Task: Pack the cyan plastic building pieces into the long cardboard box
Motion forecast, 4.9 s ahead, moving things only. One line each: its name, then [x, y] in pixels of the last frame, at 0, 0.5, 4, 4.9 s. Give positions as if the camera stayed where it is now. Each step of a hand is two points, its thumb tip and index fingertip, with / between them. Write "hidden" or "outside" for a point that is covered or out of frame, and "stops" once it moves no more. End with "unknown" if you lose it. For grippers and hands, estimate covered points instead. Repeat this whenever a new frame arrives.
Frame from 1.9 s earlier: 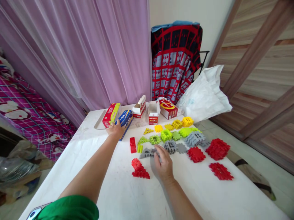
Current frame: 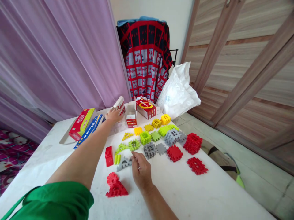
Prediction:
white and red box with brown interior: [119, 109] [109, 107] outside outside
left hand: [124, 116]/[122, 110] [99, 104]/[99, 99] outside/[74, 219] outside/[75, 207]
right hand: [136, 159]/[131, 152] [135, 160]/[130, 154] [78, 219]/[66, 206] [81, 212]/[85, 209]

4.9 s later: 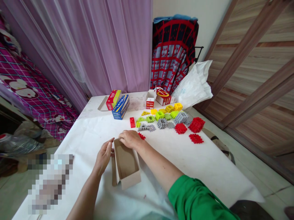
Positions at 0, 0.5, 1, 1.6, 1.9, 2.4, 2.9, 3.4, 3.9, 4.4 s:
white and red box with brown interior: [126, 162] [126, 164] [127, 163] [127, 159] [128, 153] [125, 147] [126, 146] [126, 148] [125, 150] [125, 151]
left hand: [112, 141]/[114, 139] [115, 140]/[118, 141] [114, 140]/[116, 144] [113, 140]/[116, 144] [113, 138]/[116, 142] [111, 133]/[113, 136] [113, 132]/[115, 136] stops
right hand: [120, 139]/[120, 141] [124, 134]/[121, 134] [127, 130]/[122, 131] [147, 136]/[144, 137] [155, 140]/[152, 141] [152, 142]/[149, 142] [150, 142]/[148, 143] [150, 142]/[147, 143] [150, 143]/[147, 145] [150, 144]/[146, 146]

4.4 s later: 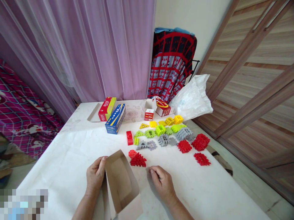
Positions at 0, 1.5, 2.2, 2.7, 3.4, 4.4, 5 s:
white and red box with brown interior: [122, 182] [124, 174] [123, 173] [123, 173] [125, 182] [127, 182] [123, 179]
right hand: [153, 169]/[148, 171] [123, 104]/[125, 104] [123, 108]/[124, 109] [122, 109]/[124, 108] [127, 119]/[126, 116] [127, 138]/[128, 133] [140, 150]/[137, 151]

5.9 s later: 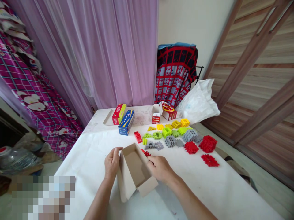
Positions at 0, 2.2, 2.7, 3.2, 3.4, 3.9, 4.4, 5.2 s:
white and red box with brown interior: [136, 167] [140, 122] stops
long red box with yellow ring: [169, 112] [169, 112] [167, 110] [175, 96] [154, 113] [123, 169] [113, 165] [120, 164]
left hand: [117, 148]/[122, 150] [111, 151]/[110, 151] unknown
right hand: [150, 161]/[149, 169] [171, 111]/[177, 106] [168, 114]/[173, 107] [179, 104]/[188, 90] [170, 130]/[172, 109] [148, 165]/[140, 168] [154, 151]/[150, 150] [149, 162]/[144, 152]

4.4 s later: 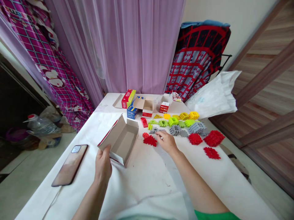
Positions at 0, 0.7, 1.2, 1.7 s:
long red box with yellow ring: [120, 141] [126, 141] [131, 140] hidden
stack of red triangular pieces: [150, 141] [150, 141] [150, 142] [157, 144]
left hand: [110, 145]/[109, 141] [123, 162]/[126, 154] [125, 158]/[130, 150] unknown
right hand: [157, 136]/[154, 135] [151, 145]/[148, 136] [151, 145]/[150, 141] [157, 147]/[157, 141]

